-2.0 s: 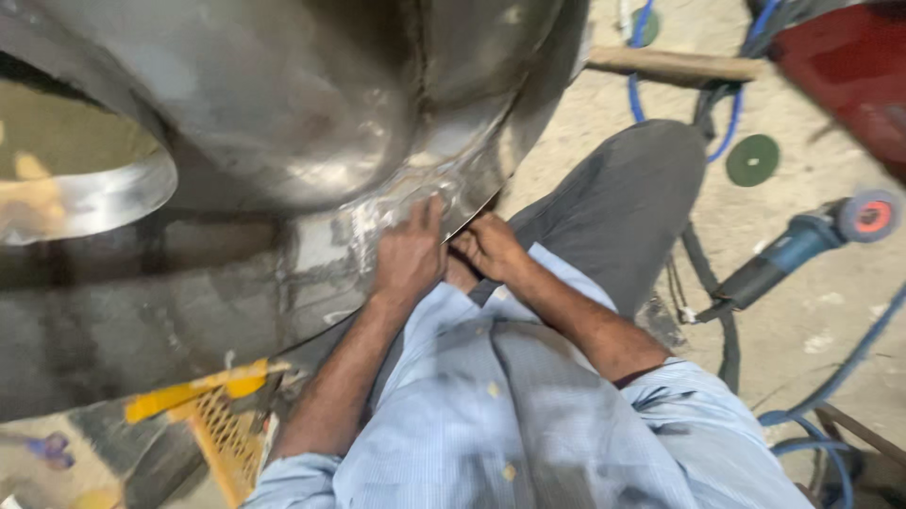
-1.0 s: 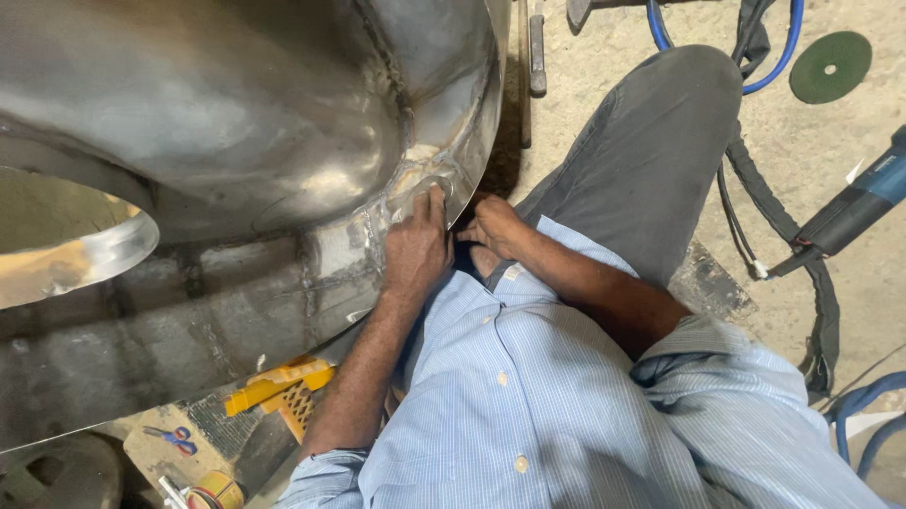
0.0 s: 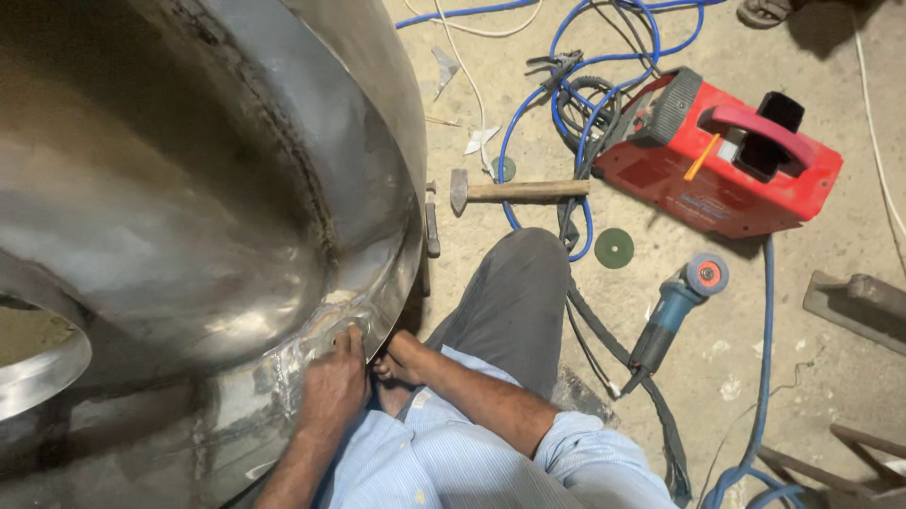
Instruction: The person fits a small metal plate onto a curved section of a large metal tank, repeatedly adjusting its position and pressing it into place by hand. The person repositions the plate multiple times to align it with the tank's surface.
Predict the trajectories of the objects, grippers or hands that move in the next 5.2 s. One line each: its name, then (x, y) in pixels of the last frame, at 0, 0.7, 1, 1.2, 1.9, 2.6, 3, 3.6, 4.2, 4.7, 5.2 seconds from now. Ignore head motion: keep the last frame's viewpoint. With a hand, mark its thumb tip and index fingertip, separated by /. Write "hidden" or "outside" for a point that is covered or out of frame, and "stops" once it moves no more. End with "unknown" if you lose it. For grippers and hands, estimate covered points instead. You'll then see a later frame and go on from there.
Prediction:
large curved metal tank: (198, 240) (213, 225) (225, 219) (236, 211) (245, 210) (211, 247) (199, 287) (220, 328) (219, 326) (219, 340) (232, 327)
left hand: (357, 362)/(346, 325) (357, 364)/(348, 324) (355, 364)/(349, 326) (358, 361)/(352, 324) (356, 360)/(351, 326) (350, 368)/(345, 327) (348, 363)/(343, 328) (359, 359)/(346, 318) (378, 373)/(343, 317) (390, 369)/(345, 318) (367, 358)/(350, 319)
right hand: (371, 326)/(368, 347) (376, 326)/(373, 346) (377, 326)/(371, 346) (378, 327)/(374, 347) (380, 326)/(371, 346) (374, 324)/(363, 340) (393, 314)/(370, 332) (375, 310)/(365, 324) (372, 306)/(362, 323) (368, 315)/(358, 327) (379, 311)/(371, 332)

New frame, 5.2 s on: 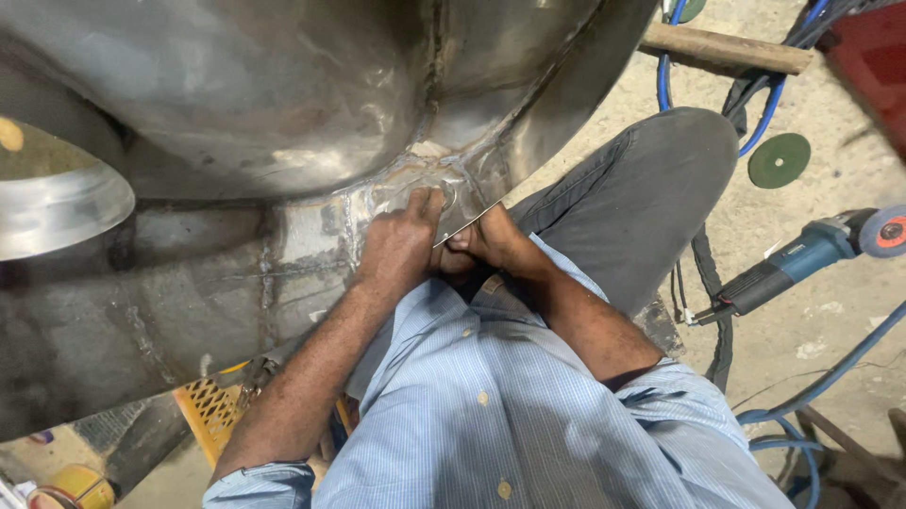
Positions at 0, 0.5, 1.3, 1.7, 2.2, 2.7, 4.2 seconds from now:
large curved metal tank: (297, 156) (296, 134) (283, 104) (289, 113) (275, 124) (257, 145) (254, 184)
small metal plate with holes: (422, 197) (421, 198) (424, 198) (426, 198) (421, 203) (420, 203) (384, 206)
right hand: (459, 186)/(444, 207) (449, 192)/(436, 202) (448, 195)/(435, 202) (448, 197)/(433, 204) (450, 196)/(433, 198) (456, 192)/(441, 192) (458, 229)/(455, 221)

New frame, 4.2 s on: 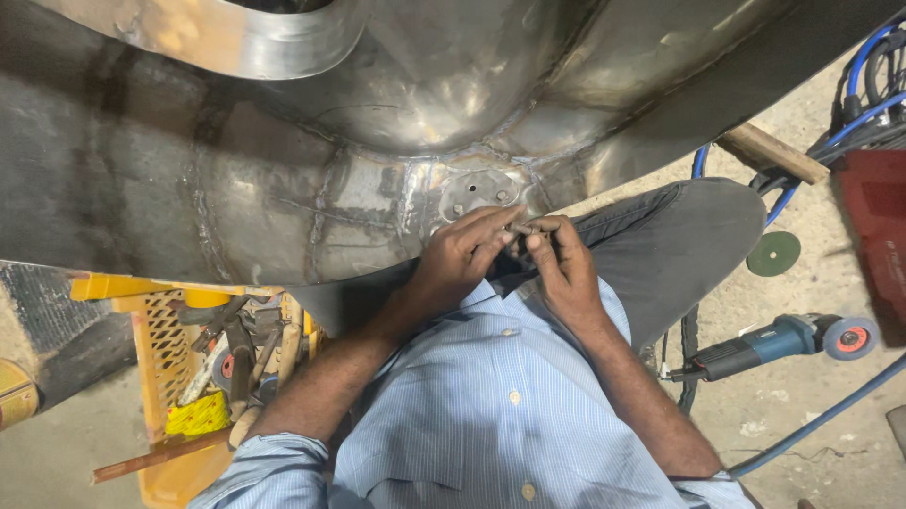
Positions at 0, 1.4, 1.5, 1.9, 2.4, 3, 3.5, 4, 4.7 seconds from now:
large curved metal tank: (382, 120) (382, 120) (382, 120) (382, 120) (382, 120) (386, 133) (389, 132) (404, 130) (393, 119)
small metal plate with holes: (478, 195) (478, 195) (478, 195) (478, 195) (478, 195) (489, 191) (485, 195) (500, 187) (503, 188)
small metal bolt: (518, 229) (505, 244) (508, 242) (499, 244) (501, 252) hidden hidden hidden hidden
small metal nut: (532, 230) (517, 245) (519, 244) (512, 247) (513, 254) (520, 248) (518, 249) hidden hidden
left hand: (507, 239)/(521, 208) (497, 227)/(509, 215) (499, 233)/(509, 209) (495, 241)/(504, 217) (493, 254)/(501, 244) (466, 185)/(471, 170) (458, 196)/(453, 198) (476, 222)/(475, 163) (490, 233)/(482, 177)
right hand: (531, 237)/(526, 230) (517, 253)/(522, 238) (519, 252)/(522, 237) (514, 256)/(516, 239) (515, 261)/(515, 247) (517, 255)/(516, 246) (515, 255)/(514, 247) (510, 238)/(508, 235) (488, 205)/(481, 213)

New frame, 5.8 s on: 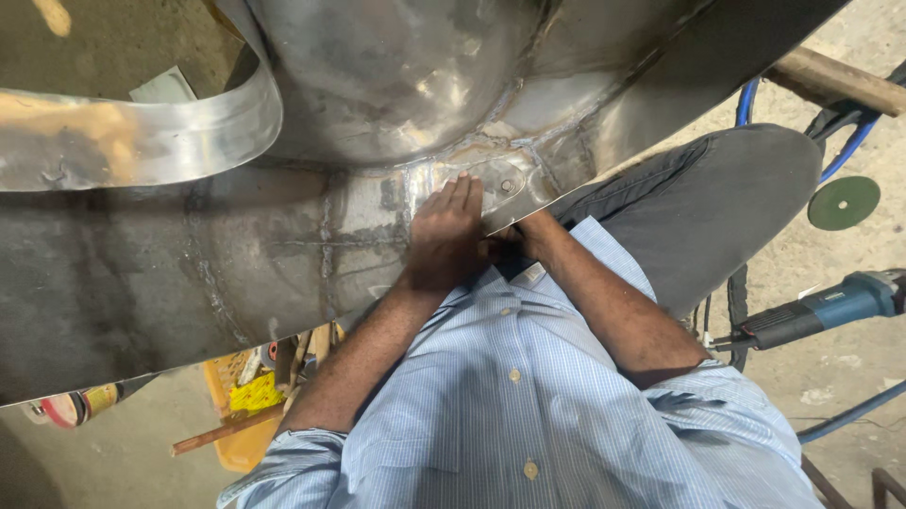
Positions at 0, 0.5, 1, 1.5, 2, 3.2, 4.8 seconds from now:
large curved metal tank: (368, 141) (372, 144) (375, 150) (379, 145) (374, 127) (422, 22) (270, 35)
small metal plate with holes: (493, 184) (494, 187) (491, 189) (491, 192) (489, 194) (482, 225) (466, 220)
left hand: (484, 233)/(472, 179) (477, 227)/(470, 182) (477, 225)/(470, 183) (472, 238)/(469, 185) (467, 245)/(466, 192) (467, 260)/(461, 222) (453, 259)/(453, 215)
right hand: (499, 182)/(480, 195) (501, 188)/(494, 217) (489, 200)/(485, 217) (494, 191)/(477, 196) (492, 195)/(473, 197) (465, 230)/(454, 222) (454, 247)/(443, 228)

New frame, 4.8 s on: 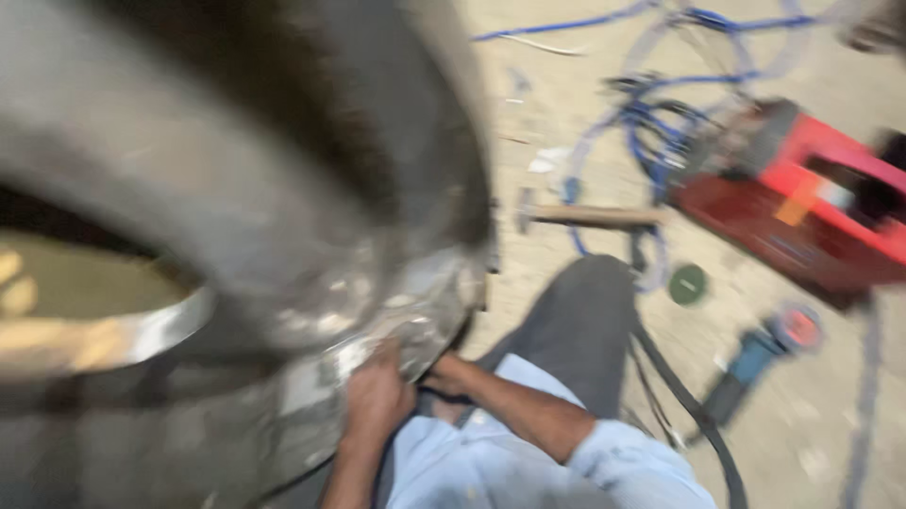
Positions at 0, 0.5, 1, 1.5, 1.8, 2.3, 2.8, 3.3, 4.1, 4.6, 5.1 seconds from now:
large curved metal tank: (241, 240) (364, 211) (306, 208) (257, 171) (314, 165) (313, 172) (311, 171) (308, 181) (307, 197) (305, 196) (242, 211)
left hand: (401, 375)/(394, 338) (439, 382)/(411, 351) (416, 368)/(410, 344) (403, 368)/(402, 333) (402, 372)/(393, 329) (399, 376)/(388, 330) (398, 377)/(386, 330) (396, 376)/(384, 331) stops
right hand: (410, 373)/(399, 358) (439, 338)/(428, 331) (437, 334)/(426, 334) (412, 337)/(401, 335) (404, 337)/(399, 334) (402, 347)/(397, 348) (406, 340)/(398, 338) stops

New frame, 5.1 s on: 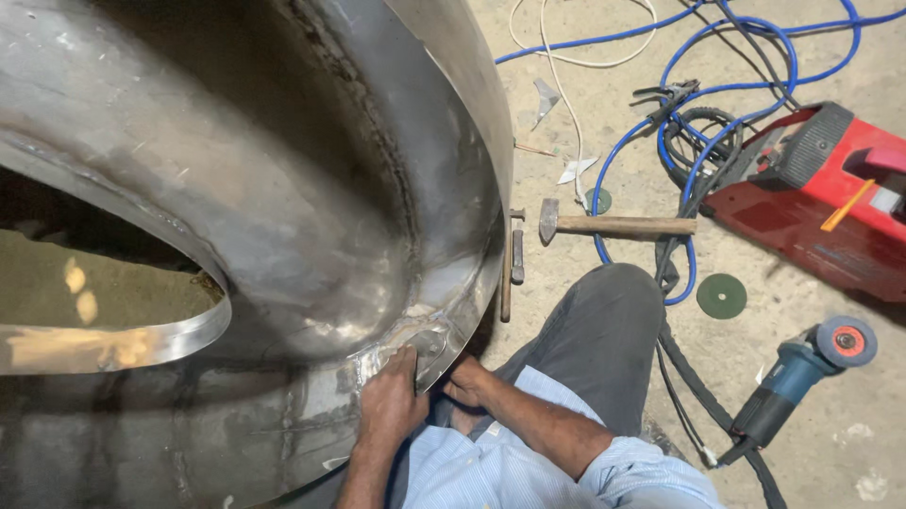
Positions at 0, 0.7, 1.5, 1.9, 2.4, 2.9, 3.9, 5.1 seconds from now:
large curved metal tank: (262, 240) (301, 218) (324, 196) (318, 200) (320, 204) (317, 203) (271, 236) (327, 204)
right hand: (427, 352)/(419, 347) (423, 351)/(413, 353) (420, 352)/(412, 362) (421, 351)/(416, 365) (423, 352)/(421, 367) (421, 349)/(416, 362) stops

